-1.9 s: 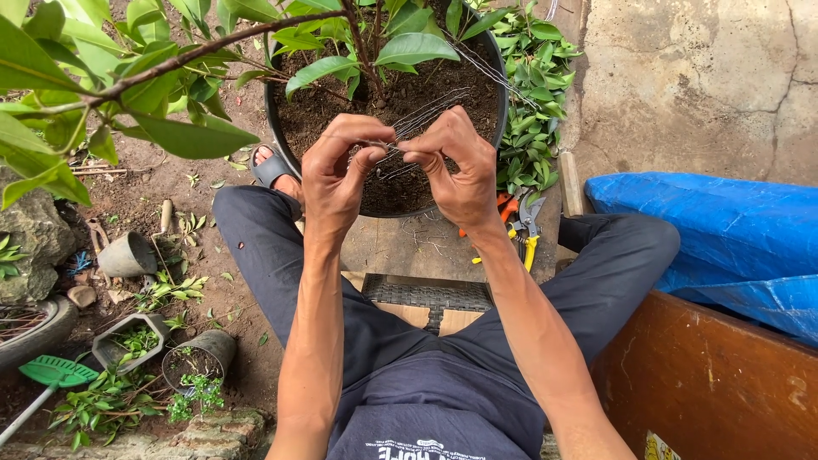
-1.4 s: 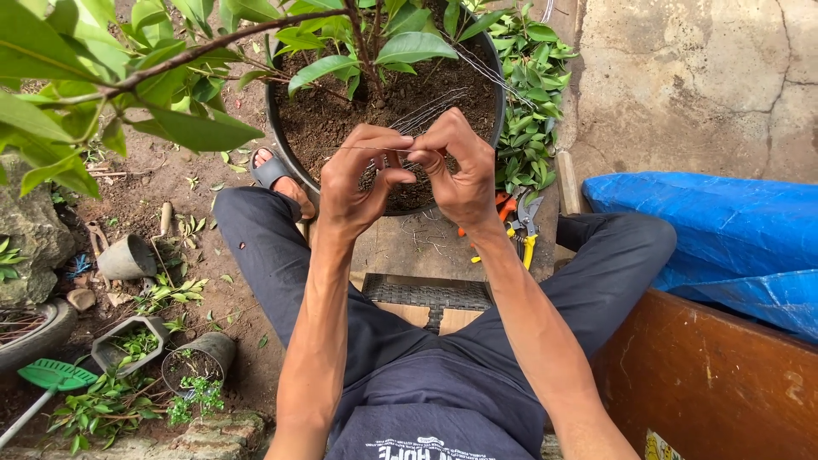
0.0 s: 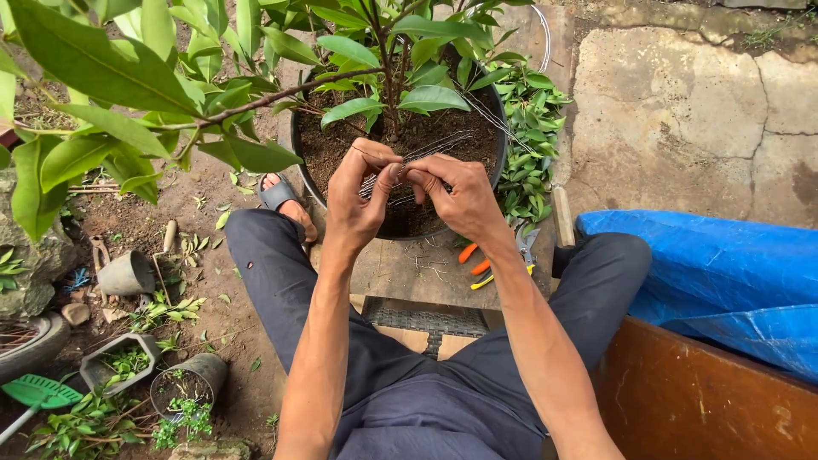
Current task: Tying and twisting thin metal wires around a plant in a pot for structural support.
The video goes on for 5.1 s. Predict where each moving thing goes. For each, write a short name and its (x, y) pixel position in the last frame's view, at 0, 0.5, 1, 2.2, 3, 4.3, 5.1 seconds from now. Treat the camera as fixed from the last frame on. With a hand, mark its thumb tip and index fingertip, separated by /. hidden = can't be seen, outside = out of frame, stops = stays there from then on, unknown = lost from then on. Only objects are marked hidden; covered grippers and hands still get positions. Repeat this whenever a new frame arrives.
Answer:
left hand: (396, 164)/(398, 163) (400, 160)/(402, 159) (396, 157)/(400, 156) (388, 159)/(390, 159) (407, 159)/(402, 154) (406, 154)/(403, 159) (373, 150)/(383, 158)
right hand: (408, 169)/(402, 185) (416, 162)/(403, 166) (414, 160)/(408, 157) (422, 155)/(410, 162) (418, 159)/(406, 162) (421, 166)/(406, 163) (412, 158)/(403, 163)

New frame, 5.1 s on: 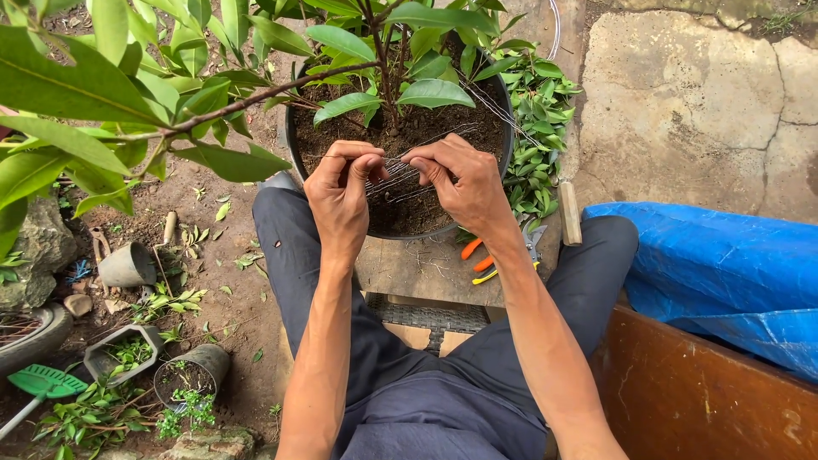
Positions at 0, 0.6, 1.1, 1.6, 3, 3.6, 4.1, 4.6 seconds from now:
left hand: (372, 147)/(382, 156) (373, 148)/(383, 157) (370, 147)/(381, 156) (363, 147)/(372, 159) (405, 152)/(403, 159) (389, 151)/(393, 152) (379, 147)/(385, 153) (376, 145)/(380, 153)

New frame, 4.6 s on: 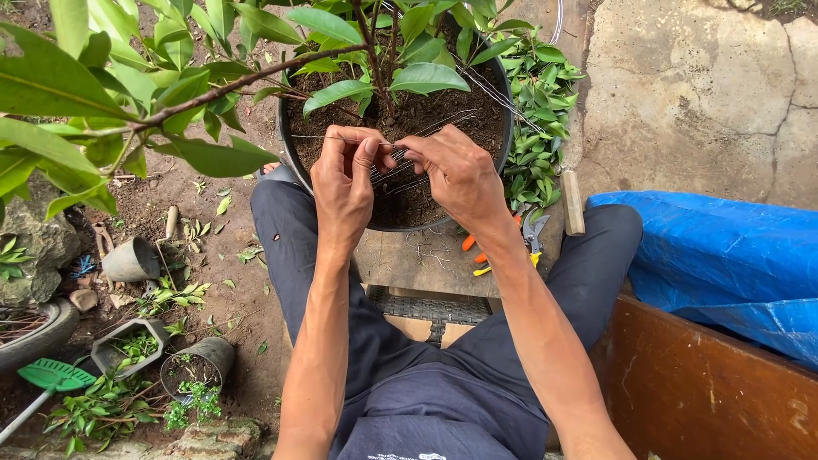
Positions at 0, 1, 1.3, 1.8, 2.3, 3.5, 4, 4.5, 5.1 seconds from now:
left hand: (371, 136)/(375, 144) (370, 136)/(375, 141) (344, 131)/(355, 140) (340, 131)/(350, 135) (342, 129)/(345, 133) (319, 137)/(339, 130) (351, 133)/(361, 134) (346, 135)/(360, 141) (344, 137)/(360, 145)
right hand: (411, 151)/(399, 145) (412, 146)/(397, 145) (411, 148)/(398, 147) (409, 146)/(396, 145) (400, 155)/(394, 150) (405, 151)/(392, 151) (408, 146)/(396, 147) (404, 153)/(390, 152) (404, 157)/(391, 164)

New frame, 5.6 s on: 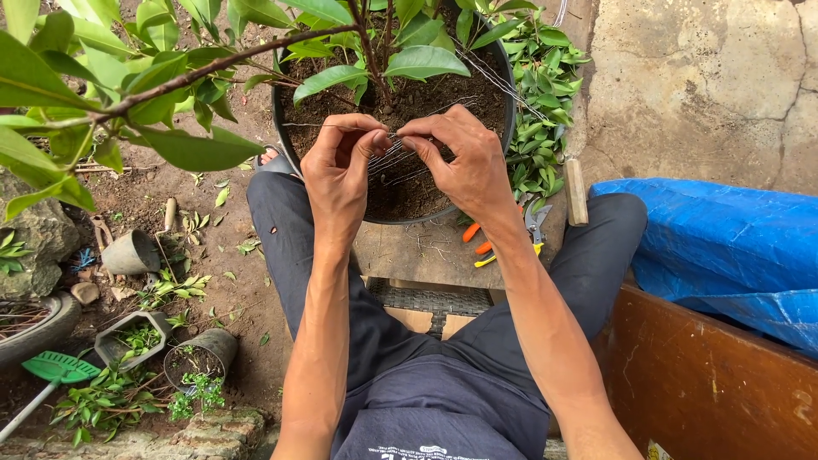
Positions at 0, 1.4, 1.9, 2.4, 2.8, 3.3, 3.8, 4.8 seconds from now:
left hand: (378, 128)/(378, 128) (394, 135)/(382, 136) (389, 133)/(377, 138) (384, 130)/(371, 135) (383, 130)/(370, 135) (381, 130)/(371, 137) (386, 130)/(372, 139) (367, 119)/(366, 135)
right hand: (406, 135)/(396, 132) (410, 145)/(391, 131) (408, 145)/(387, 131) (406, 139)/(394, 128) (405, 138)/(397, 137) (412, 142)/(393, 140) (418, 142)/(400, 148) (399, 140)/(396, 139)

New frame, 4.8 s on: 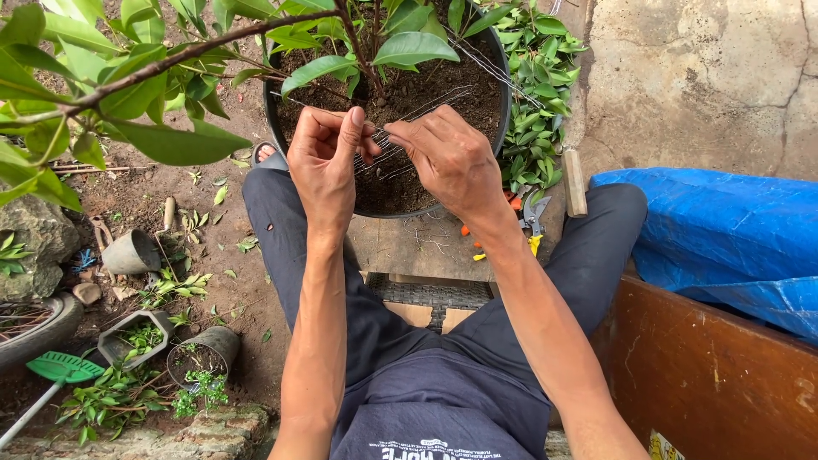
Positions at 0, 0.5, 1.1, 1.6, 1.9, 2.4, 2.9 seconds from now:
left hand: (359, 112)/(358, 128) (363, 113)/(362, 129) (307, 115)/(322, 128) (308, 111)/(319, 127) stops
right hand: (392, 133)/(389, 132) (393, 137)/(390, 132) (394, 138)/(388, 136) (391, 142)/(386, 140) (387, 151)/(379, 142) (392, 152)/(375, 140) (384, 157)/(374, 142)

